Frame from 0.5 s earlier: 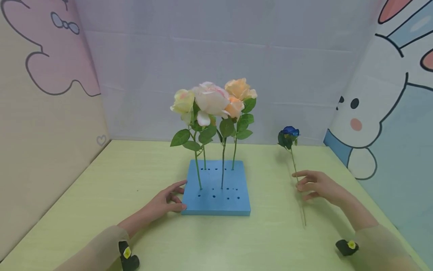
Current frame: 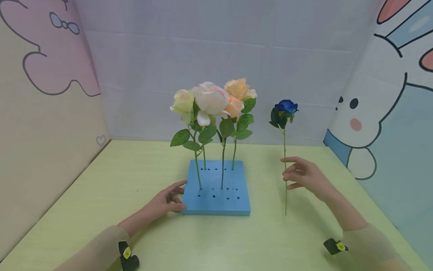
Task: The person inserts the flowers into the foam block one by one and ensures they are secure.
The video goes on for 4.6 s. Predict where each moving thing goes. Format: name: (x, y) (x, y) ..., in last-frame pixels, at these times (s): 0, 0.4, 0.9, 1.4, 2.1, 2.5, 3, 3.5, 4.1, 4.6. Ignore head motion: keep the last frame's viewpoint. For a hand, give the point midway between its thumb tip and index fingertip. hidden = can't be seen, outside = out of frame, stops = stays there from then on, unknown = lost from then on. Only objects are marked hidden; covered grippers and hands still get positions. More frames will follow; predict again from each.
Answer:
blue artificial rose: (285, 145) (278, 136) (272, 125) (262, 121) (262, 127) (252, 128) (245, 130) (244, 131) (243, 132) (242, 134)
right hand: (282, 168) (273, 163) (264, 155) (254, 156) (243, 161) (239, 160) (235, 161) (234, 162) stops

